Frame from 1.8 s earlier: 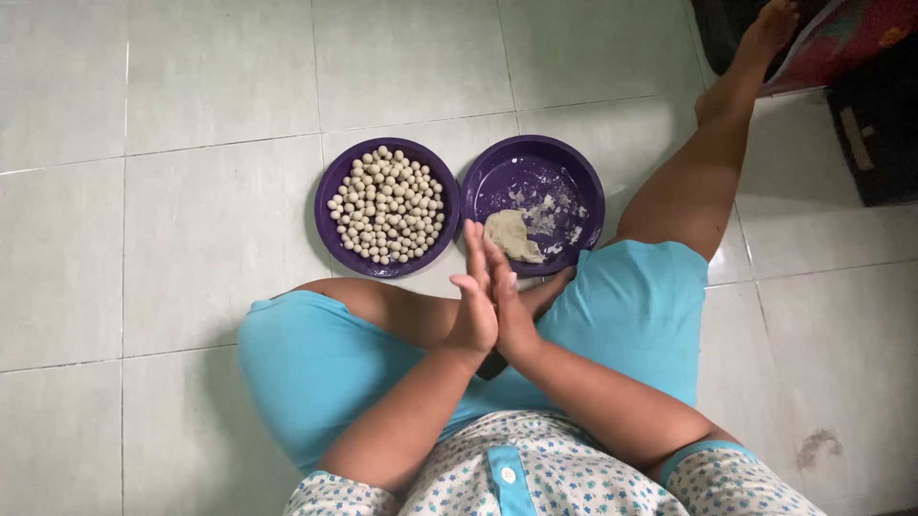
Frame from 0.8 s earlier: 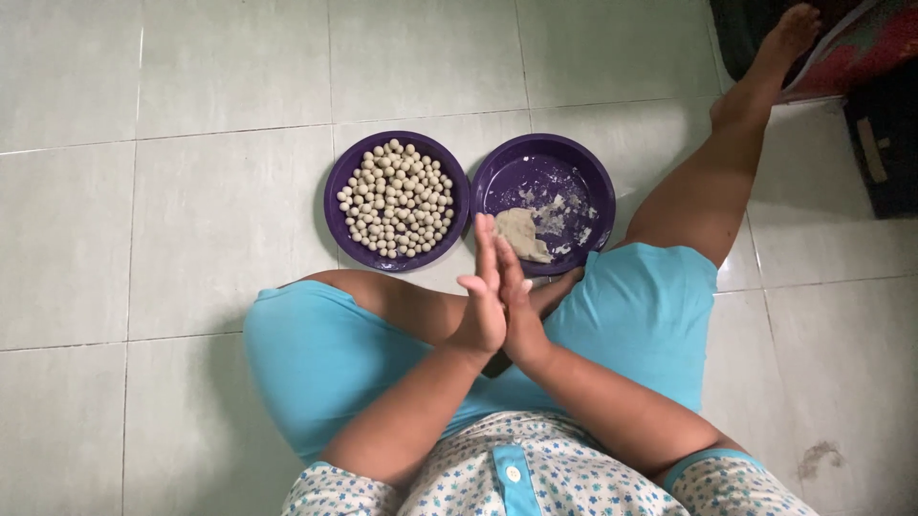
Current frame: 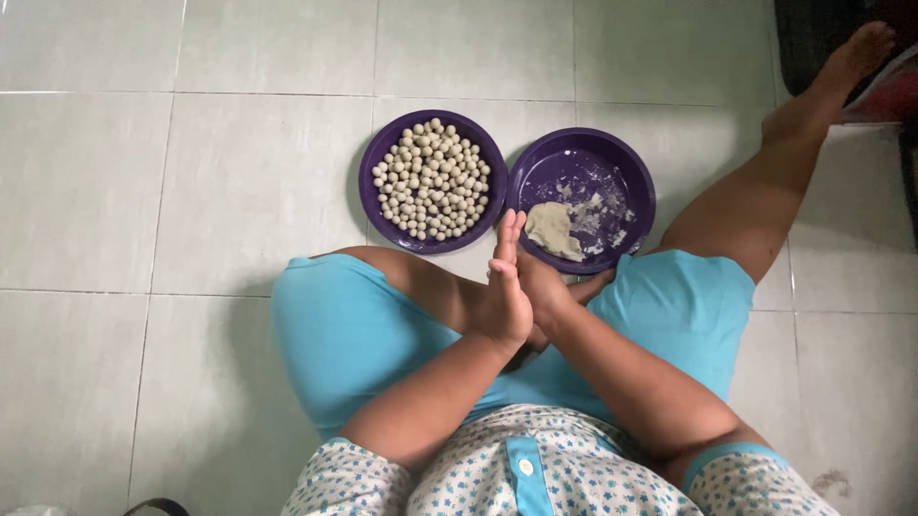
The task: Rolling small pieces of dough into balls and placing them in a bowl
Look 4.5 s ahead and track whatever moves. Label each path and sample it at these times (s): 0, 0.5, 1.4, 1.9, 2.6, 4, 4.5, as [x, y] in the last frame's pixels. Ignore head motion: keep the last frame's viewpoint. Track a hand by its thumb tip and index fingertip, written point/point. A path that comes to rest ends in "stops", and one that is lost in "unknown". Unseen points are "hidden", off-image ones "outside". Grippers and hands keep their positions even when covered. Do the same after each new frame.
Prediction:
small dough piece: hidden hidden hidden hidden hidden [581, 235] [520, 250]
left hand: [493, 254]/[507, 207] [466, 250]/[462, 253] [557, 271]/[535, 246] [562, 273]/[556, 244] [561, 283]/[553, 257] [554, 245]/[547, 223] [476, 200]/[535, 185]
right hand: [520, 242]/[501, 255] [461, 231]/[457, 213] [580, 249]/[581, 239] [567, 244]/[571, 239] [580, 243]/[577, 237] [585, 242]/[584, 234] [575, 248]/[559, 235]

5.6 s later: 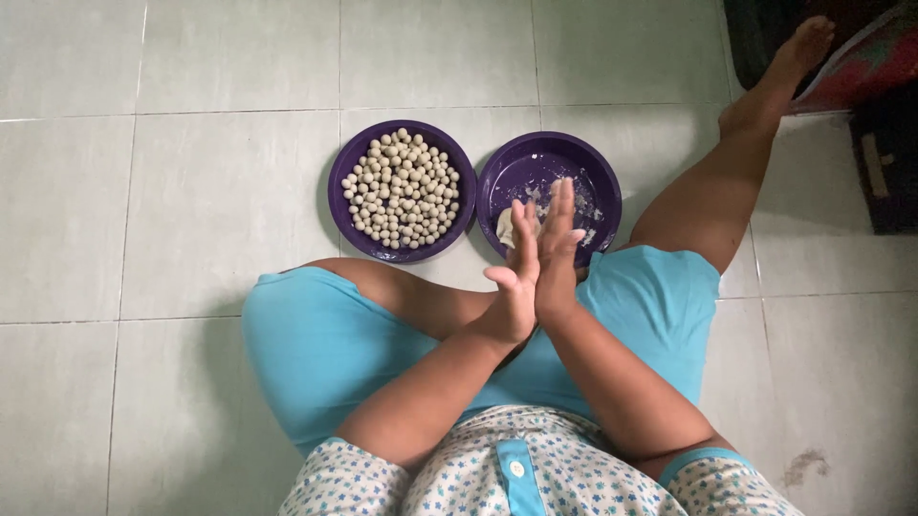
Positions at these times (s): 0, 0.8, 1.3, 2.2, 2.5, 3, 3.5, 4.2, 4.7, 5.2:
small dough piece: hidden hidden hidden [511, 290] [534, 288] [526, 296] [529, 302] hidden hidden hidden
left hand: [487, 241]/[521, 200] [513, 250]/[519, 194] [490, 252]/[510, 195] [453, 243]/[490, 185] [485, 268]/[518, 200] [478, 269]/[508, 201] [482, 279]/[513, 206] [456, 252]/[487, 187] stops
right hand: [581, 233]/[574, 185] [587, 239]/[569, 191] [578, 246]/[552, 194] [569, 268]/[525, 207] [591, 240]/[540, 185] [564, 243]/[525, 208] [553, 250]/[522, 230] [513, 264]/[495, 257] [507, 265]/[494, 265] [501, 268]/[492, 273]

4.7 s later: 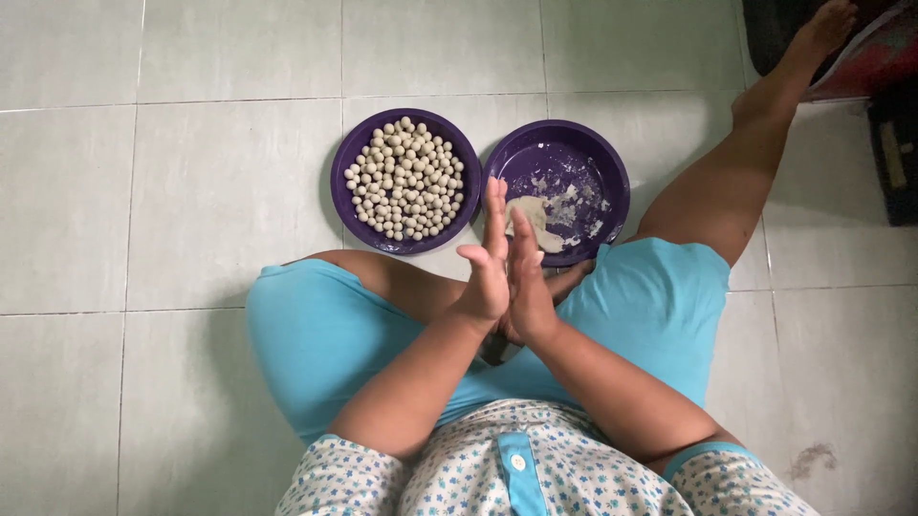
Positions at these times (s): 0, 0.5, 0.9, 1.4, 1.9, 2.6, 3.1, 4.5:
left hand: [459, 257]/[496, 184] [456, 251]/[490, 186] [454, 229]/[478, 198] [408, 231]/[425, 220] [406, 231]/[427, 221] [544, 269]/[542, 243] [539, 273]/[538, 241] [544, 273]/[543, 248]
right hand: [510, 257]/[497, 258] [504, 261]/[496, 266] [498, 241]/[494, 249] [484, 198]/[482, 199] [491, 198]/[494, 191] [555, 237]/[555, 232] [551, 240]/[554, 237] [568, 246]/[575, 251]

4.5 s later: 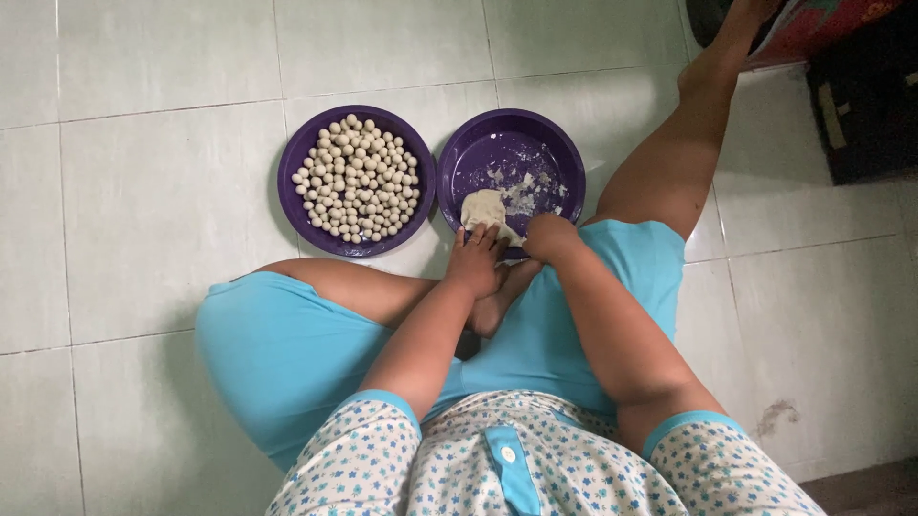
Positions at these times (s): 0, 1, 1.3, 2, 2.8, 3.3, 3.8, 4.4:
small dough piece: hidden [474, 249] [449, 246] hidden hidden hidden hidden hidden
left hand: [506, 265]/[505, 239] [431, 190]/[486, 175] [385, 201]/[461, 174] [429, 229]/[481, 191] [447, 240]/[467, 189] [440, 259]/[462, 187] [440, 256]/[468, 187] [422, 255]/[447, 183]
right hand: [529, 236]/[536, 240] [470, 249]/[476, 244] [478, 219]/[473, 233] [536, 218]/[508, 163] [511, 231]/[494, 183] [547, 227]/[514, 177] [546, 220]/[511, 179] [531, 230]/[499, 197]

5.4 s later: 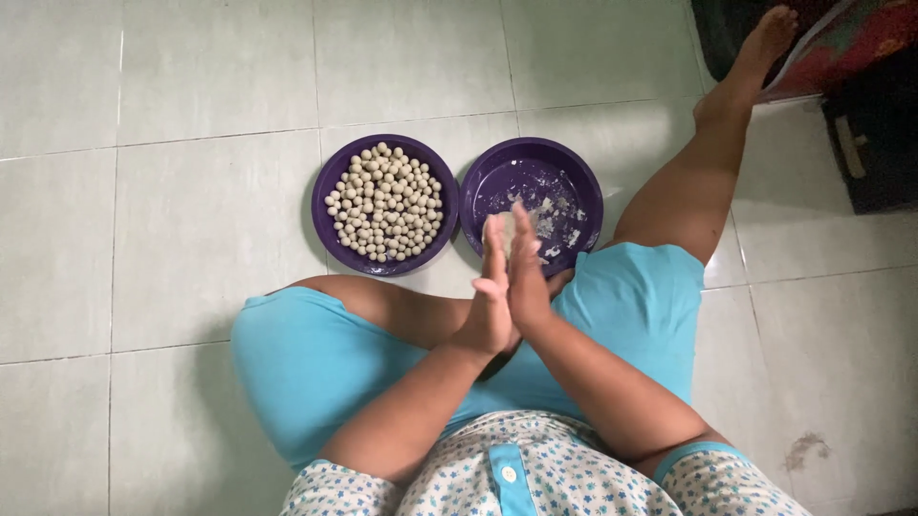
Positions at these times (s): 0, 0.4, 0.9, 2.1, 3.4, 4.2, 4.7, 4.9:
left hand: [476, 283]/[488, 221] [494, 271]/[489, 219] [467, 258]/[479, 207] [473, 278]/[493, 213] [441, 262]/[464, 200] [463, 271]/[480, 211] [448, 244]/[452, 205] [452, 244]/[451, 209]
right hand: [561, 234]/[528, 216] [562, 231]/[527, 221] [551, 238]/[517, 235] [549, 219]/[514, 232] [518, 235]/[487, 261] [520, 223]/[491, 255] [466, 260]/[461, 263] [438, 242]/[433, 231]

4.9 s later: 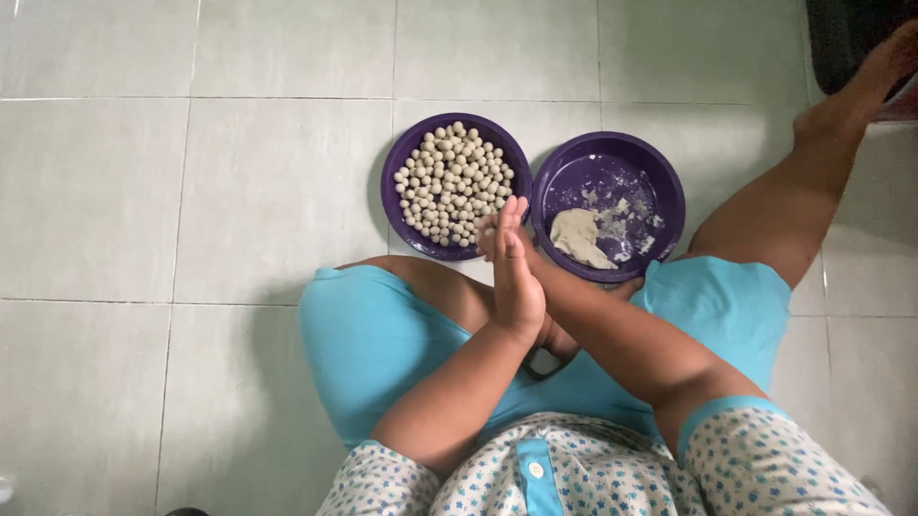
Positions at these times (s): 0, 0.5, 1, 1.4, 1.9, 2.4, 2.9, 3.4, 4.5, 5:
small dough piece: hidden hidden hidden hidden hidden hidden hidden [586, 253] [568, 287] hidden
left hand: [508, 236]/[509, 199] [468, 239]/[451, 236] [505, 236]/[491, 229] [583, 268]/[565, 241] [579, 286]/[575, 252] [575, 292]/[576, 259] [578, 290]/[576, 260] [564, 258]/[563, 236] [520, 230]/[568, 192] [539, 254]/[566, 194]
right hand: [481, 230]/[477, 217] [447, 211]/[437, 193] [574, 219]/[579, 211] [588, 267]/[604, 261] [583, 257]/[589, 255] [584, 261]/[590, 263] [589, 267]/[592, 267] [592, 257]/[582, 249] [605, 264]/[590, 201] [607, 279]/[577, 219]

